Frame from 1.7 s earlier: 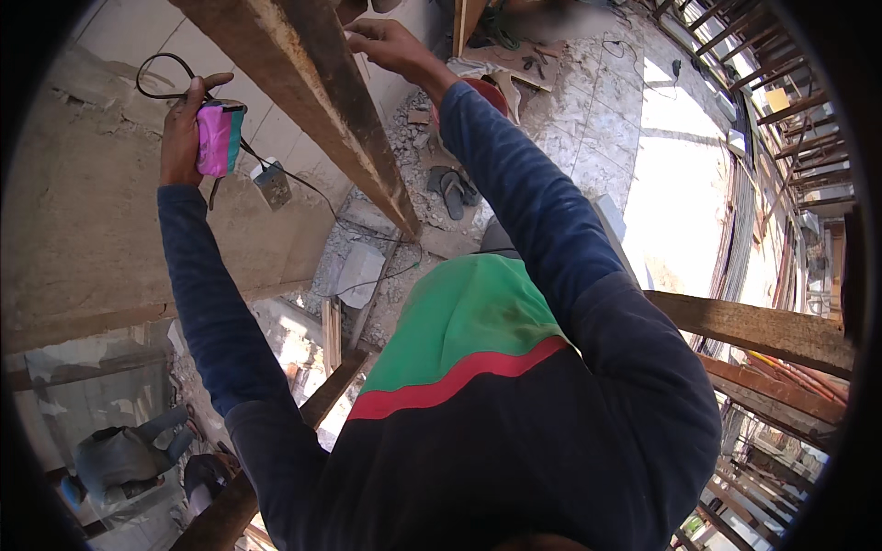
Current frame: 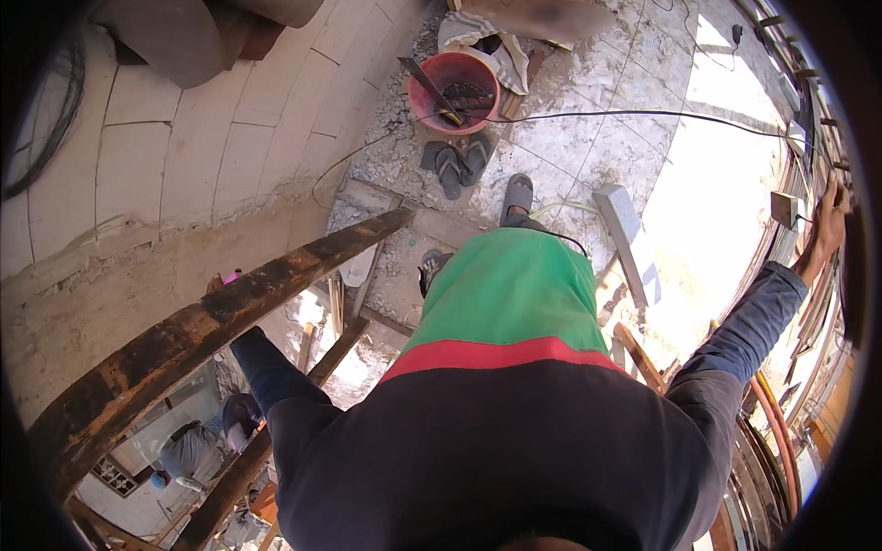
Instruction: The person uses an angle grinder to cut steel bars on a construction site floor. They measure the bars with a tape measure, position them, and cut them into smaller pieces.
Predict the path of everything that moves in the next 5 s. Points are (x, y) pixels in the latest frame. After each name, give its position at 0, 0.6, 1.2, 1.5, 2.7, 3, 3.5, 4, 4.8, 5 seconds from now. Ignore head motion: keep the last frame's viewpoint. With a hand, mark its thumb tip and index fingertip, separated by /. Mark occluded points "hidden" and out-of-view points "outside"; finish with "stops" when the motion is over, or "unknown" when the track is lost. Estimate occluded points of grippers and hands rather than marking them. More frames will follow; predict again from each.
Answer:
pink and teal tape measure: (232, 277) (424, 275) (498, 120) (553, 79) (658, 98) (665, 88) (680, 73) (682, 40) (747, 18) (757, 18)
white power strip with black cord: hidden (738, 170) (689, 178) (666, 168) (674, 91) (670, 90) (682, 102) stops
left hand: (222, 273)/(222, 269) (421, 256)/(418, 260) (506, 99)/(491, 106) (557, 70)/(542, 75) (646, 78)/(641, 89) (655, 69)/(648, 73) (671, 60)/(664, 62) (673, 29)/(669, 36) (730, 15)/(726, 15) (727, 5)/(722, 6)

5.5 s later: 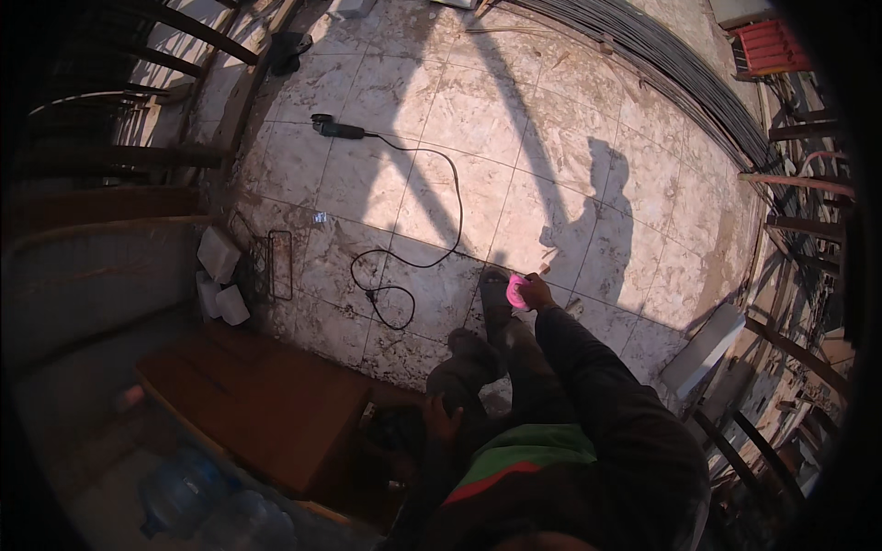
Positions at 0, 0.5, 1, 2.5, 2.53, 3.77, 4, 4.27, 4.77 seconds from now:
dark green angle grinder with cord: (338, 128) hidden hidden (390, 172) (395, 172) (439, 242) (439, 242) (439, 242) hidden
left hand: (461, 410)/(441, 395) (453, 385)/(439, 377) (450, 387)/(438, 379) (446, 379)/(436, 371) (446, 379)/(436, 370) unknown
right hand: (511, 288)/(519, 281) (526, 285)/(525, 275) (444, 264)/(436, 255) (530, 309)/(534, 306) (523, 305)/(525, 301) unknown

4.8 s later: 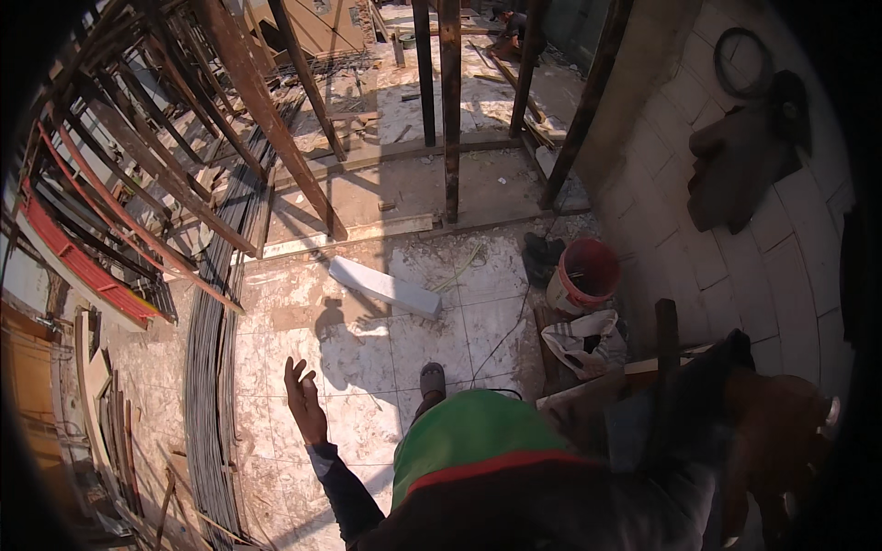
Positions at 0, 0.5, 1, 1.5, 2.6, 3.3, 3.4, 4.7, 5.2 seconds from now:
left hand: (306, 377)/(290, 359) (410, 230)/(406, 215) (525, 170)/(523, 162) (516, 154)/(512, 154) (458, 88)/(459, 94) (461, 59)/(460, 62) (463, 55)/(462, 58) (554, 38)/(554, 40) (572, 34)/(570, 35)

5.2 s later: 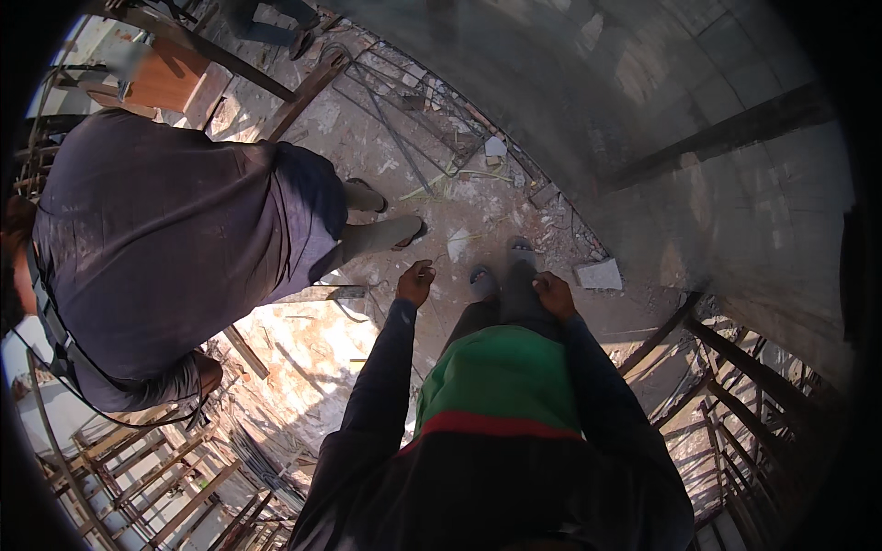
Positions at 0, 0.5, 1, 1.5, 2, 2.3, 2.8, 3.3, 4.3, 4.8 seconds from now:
bundle of bent steel bars: (400, 127) (400, 127) (392, 131) (401, 127) (406, 114) (401, 93) (396, 60) (383, 73) (379, 57) (398, 72)
left hand: (434, 272)/(430, 264) (430, 179)/(425, 179) (422, 181)/(411, 181) (432, 162)/(429, 162) (430, 141)/(430, 142) (432, 121)/(426, 124) (425, 107)/(419, 109) (383, 86)/(391, 88) (385, 69)/(382, 71) (395, 86)/(397, 91)
right hand: (536, 282)/(539, 277) (481, 165)/(487, 160) (456, 159)/(460, 147) (442, 155)/(449, 151) (428, 133)/(430, 149) (438, 119)/(429, 137) (430, 106)/(431, 118) (405, 126)/(411, 139) (407, 112)/(417, 111) (433, 158)/(442, 154)

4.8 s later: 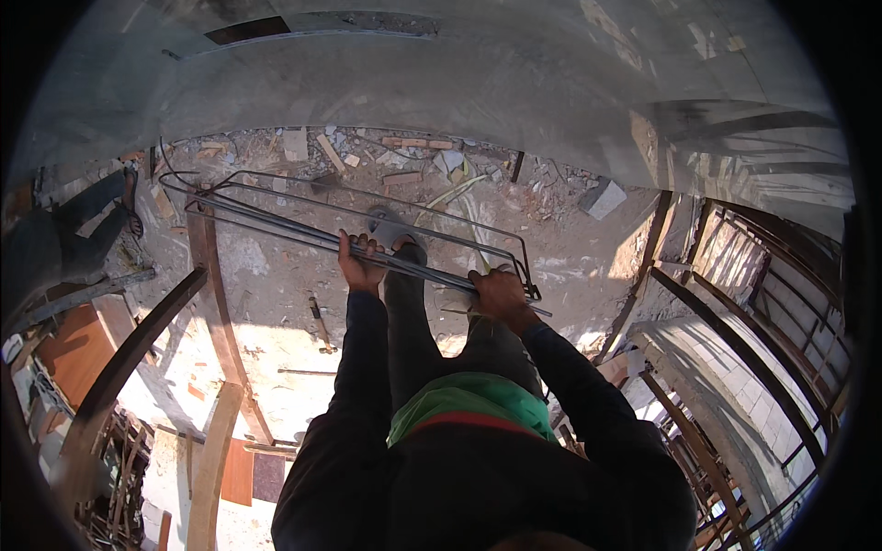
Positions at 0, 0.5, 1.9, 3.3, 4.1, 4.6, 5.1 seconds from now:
bundle of bent steel bars: (356, 245) (538, 343) (588, 441) (580, 492) (590, 488) (617, 465) (644, 458)
left hand: (340, 232)/(352, 239) (517, 316)/(517, 328) (569, 439)/(568, 438) (575, 487)/(577, 486) (587, 482)/(586, 482) (613, 462)/(613, 462) (639, 460)/(639, 460)
right hand: (477, 297)/(479, 282) (604, 390)/(605, 378) (552, 492)/(544, 496) (562, 510)/(559, 513) (561, 513)/(561, 514) (599, 487)/(596, 489) (627, 481)/(625, 483)

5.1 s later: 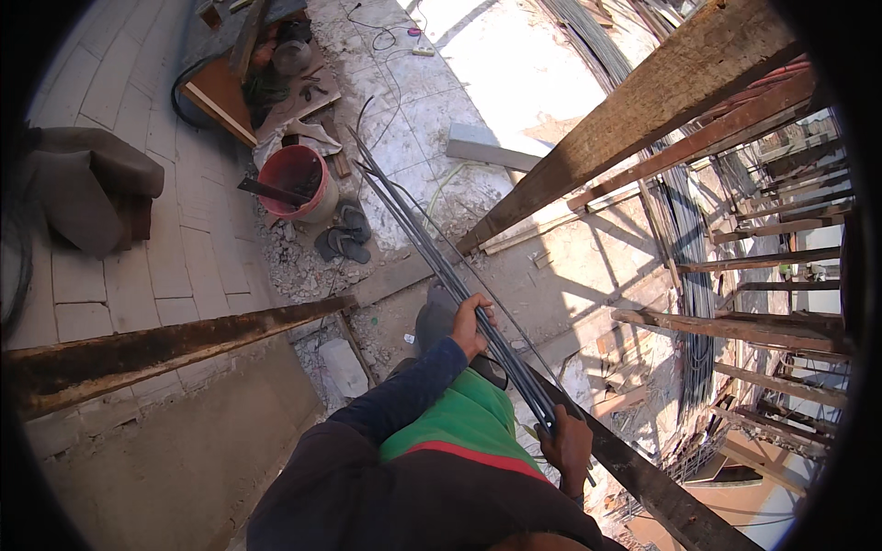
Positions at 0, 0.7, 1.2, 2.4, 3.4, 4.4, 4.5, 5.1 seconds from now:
bundle of bent steel bars: (466, 303) (436, 138) (446, 61) outside outside outside outside outside
left hand: (486, 300)/(484, 306) (465, 189)/(465, 194) (462, 115)/(460, 118) outside outside outside outside outside
right hand: (540, 429)/(556, 422) (500, 315)/(529, 306) (454, 172)/(481, 171) outside outside outside outside outside

